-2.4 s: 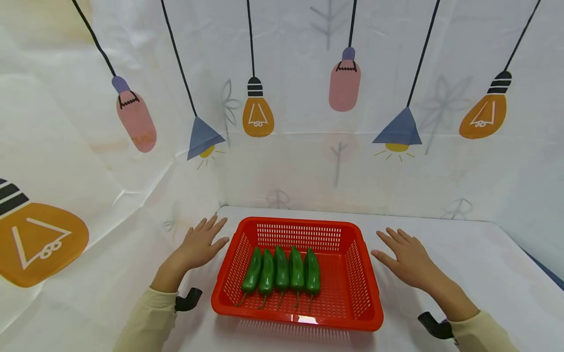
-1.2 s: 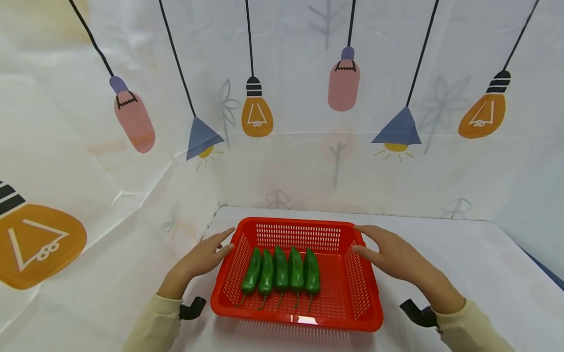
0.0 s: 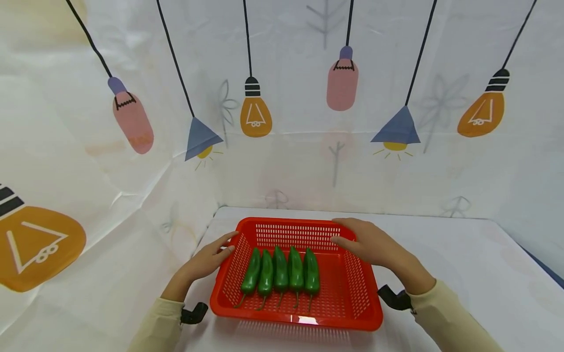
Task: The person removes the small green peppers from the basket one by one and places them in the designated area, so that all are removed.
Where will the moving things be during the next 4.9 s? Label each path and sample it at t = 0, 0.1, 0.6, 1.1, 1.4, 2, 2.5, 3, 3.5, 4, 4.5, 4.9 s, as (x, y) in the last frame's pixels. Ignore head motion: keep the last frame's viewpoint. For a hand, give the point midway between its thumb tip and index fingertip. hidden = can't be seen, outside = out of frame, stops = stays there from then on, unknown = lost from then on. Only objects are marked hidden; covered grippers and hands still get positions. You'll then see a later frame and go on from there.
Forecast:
right hand: (334, 233) (334, 233) (329, 231) (320, 232) (318, 232) (314, 232) (313, 235) (311, 241) (311, 246) (310, 250) (312, 255) (317, 263)

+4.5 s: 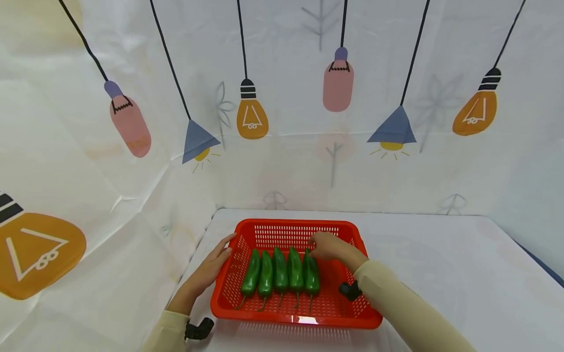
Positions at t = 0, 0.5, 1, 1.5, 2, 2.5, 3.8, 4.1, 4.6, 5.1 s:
small green pepper: (311, 274) (311, 274) (311, 273) (313, 272) (312, 269) (314, 261) (325, 250) (330, 249) (340, 247) (357, 246)
right hand: (311, 255) (315, 263) (311, 262) (309, 263) (310, 262) (314, 254) (324, 241) (329, 239) (339, 238) (357, 235)

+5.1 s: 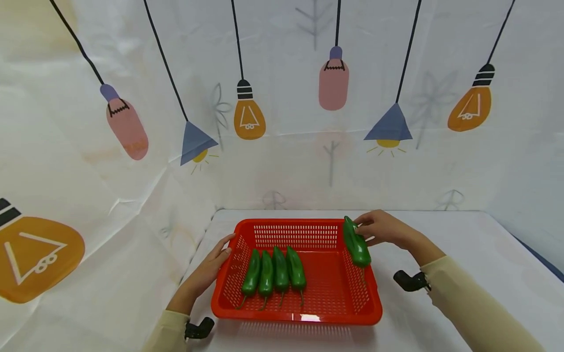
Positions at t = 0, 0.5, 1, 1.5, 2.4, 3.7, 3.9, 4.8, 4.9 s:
small green pepper: (356, 243) (374, 246) (381, 251) (384, 263) (381, 273) stops
right hand: (356, 233) (376, 235) (384, 242) (387, 253) (382, 264) (387, 239) (383, 234) (363, 224) (361, 223)

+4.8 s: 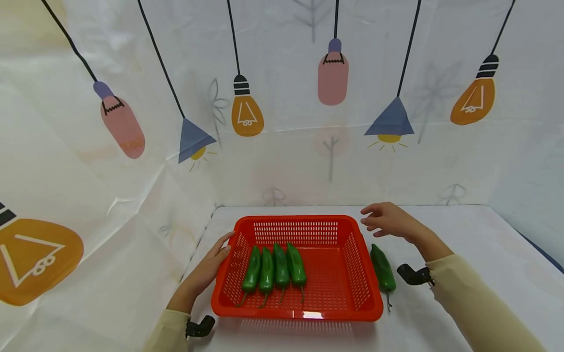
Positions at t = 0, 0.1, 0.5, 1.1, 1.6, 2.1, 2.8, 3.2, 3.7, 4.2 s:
right hand: (364, 221) (361, 220) (353, 218) (339, 217) (331, 219) (321, 225) (313, 231) (310, 236) (305, 241) (302, 246)

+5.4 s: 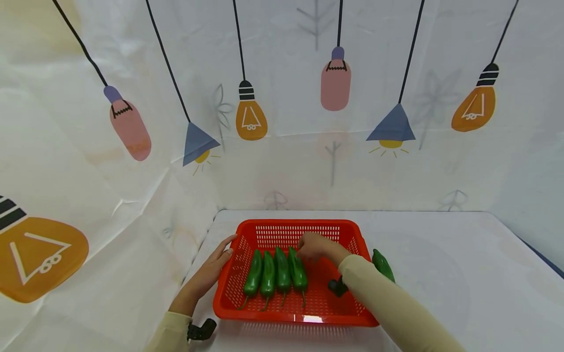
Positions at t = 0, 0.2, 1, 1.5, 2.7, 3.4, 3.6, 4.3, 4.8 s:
small green pepper: (298, 270) (298, 270) (298, 270) (299, 270) (300, 265) (301, 261) (302, 258) (309, 255) (316, 253)
right hand: (298, 259) (297, 259) (299, 265) (297, 263) (298, 256) (299, 252) (301, 251) (307, 247) (314, 244)

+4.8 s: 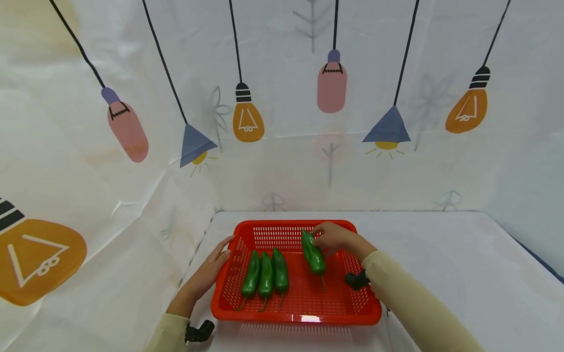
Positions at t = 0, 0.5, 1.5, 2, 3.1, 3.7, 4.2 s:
small green pepper: (313, 253) (317, 251) (328, 243) (334, 240) (358, 239) (370, 242) (380, 247)
right hand: (312, 245) (316, 244) (328, 234) (335, 231) (361, 228) (374, 231) (384, 237)

